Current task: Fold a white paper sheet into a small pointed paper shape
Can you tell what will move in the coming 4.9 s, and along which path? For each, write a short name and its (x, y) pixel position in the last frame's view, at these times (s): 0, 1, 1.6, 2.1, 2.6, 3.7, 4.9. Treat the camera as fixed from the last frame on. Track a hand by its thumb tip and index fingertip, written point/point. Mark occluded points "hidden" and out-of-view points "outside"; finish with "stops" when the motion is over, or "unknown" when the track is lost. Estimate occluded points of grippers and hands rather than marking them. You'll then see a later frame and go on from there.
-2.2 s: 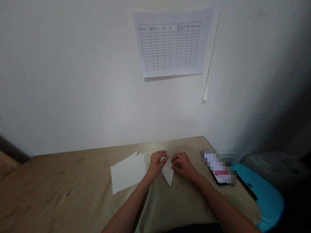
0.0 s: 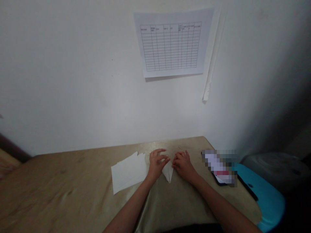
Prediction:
left hand: (169, 159)/(169, 159) (167, 160)/(168, 159) (162, 171)/(163, 165) (164, 169)/(164, 166) unknown
right hand: (174, 165)/(172, 167) (171, 182)/(173, 167) (174, 167)/(174, 168) (176, 164)/(175, 164) (175, 165)/(175, 165) stops

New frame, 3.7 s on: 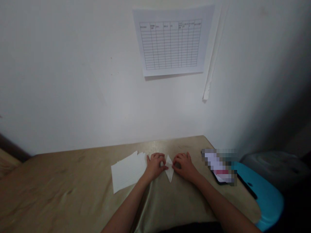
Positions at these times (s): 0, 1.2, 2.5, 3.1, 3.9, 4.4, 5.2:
left hand: (167, 168)/(165, 165) (166, 169)/(165, 166) (169, 184)/(167, 164) (166, 167)/(165, 167) (169, 168)/(168, 167) (170, 169)/(169, 168) (172, 165)/(169, 166)
right hand: (174, 167)/(173, 166) (175, 166)/(174, 166) (172, 180)/(173, 165) (175, 164)/(174, 165) (175, 161)/(173, 158) (175, 161)/(174, 162) (173, 163)/(172, 160)

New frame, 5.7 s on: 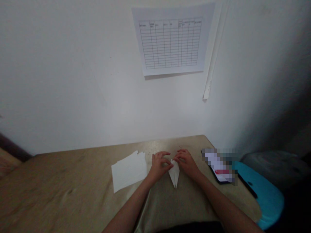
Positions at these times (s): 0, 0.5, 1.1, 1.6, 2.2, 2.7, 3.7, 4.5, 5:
right hand: (175, 158)/(174, 161) (173, 162)/(174, 162) (177, 156)/(176, 157) (174, 163)/(176, 164) (175, 165)/(177, 166) stops

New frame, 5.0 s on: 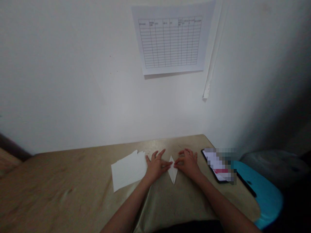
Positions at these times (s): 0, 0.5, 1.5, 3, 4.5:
left hand: (170, 167)/(172, 163) (170, 168)/(171, 159) (172, 169)/(170, 156) (172, 178)/(169, 160) (171, 175)/(168, 156)
right hand: (175, 166)/(175, 165) (175, 166)/(173, 161) (176, 166)/(171, 158) (173, 176)/(172, 161) (174, 174)/(171, 158)

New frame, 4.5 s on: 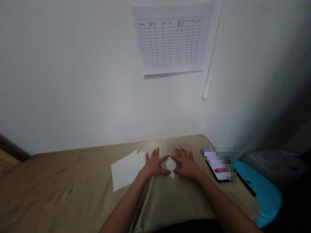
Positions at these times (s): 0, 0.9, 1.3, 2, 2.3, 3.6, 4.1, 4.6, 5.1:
folded white paper: (171, 166) (170, 164) (171, 165) (171, 160) stops
left hand: (170, 175)/(168, 156) (169, 172)/(168, 156) (168, 167)/(165, 153) (167, 166)/(169, 160) (166, 164)/(169, 162) (169, 161)/(169, 162) stops
right hand: (173, 173)/(171, 157) (175, 163)/(170, 152) (178, 165)/(168, 161) (174, 165)/(173, 158) (175, 164)/(172, 158) (174, 160)/(175, 162) stops

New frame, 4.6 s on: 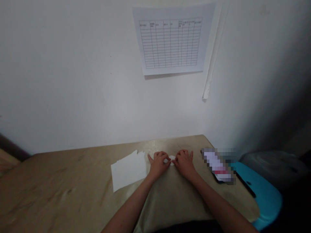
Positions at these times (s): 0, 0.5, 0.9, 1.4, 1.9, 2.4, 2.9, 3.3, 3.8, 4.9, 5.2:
left hand: (170, 161)/(170, 161) (169, 162)/(170, 160) (166, 164)/(170, 161) (164, 164)/(169, 160) (170, 162)/(169, 160) (166, 164)/(169, 160) (167, 165)/(170, 160) (164, 160)/(166, 156) (169, 162)/(168, 157) (169, 166)/(172, 159) (169, 165)/(171, 164)

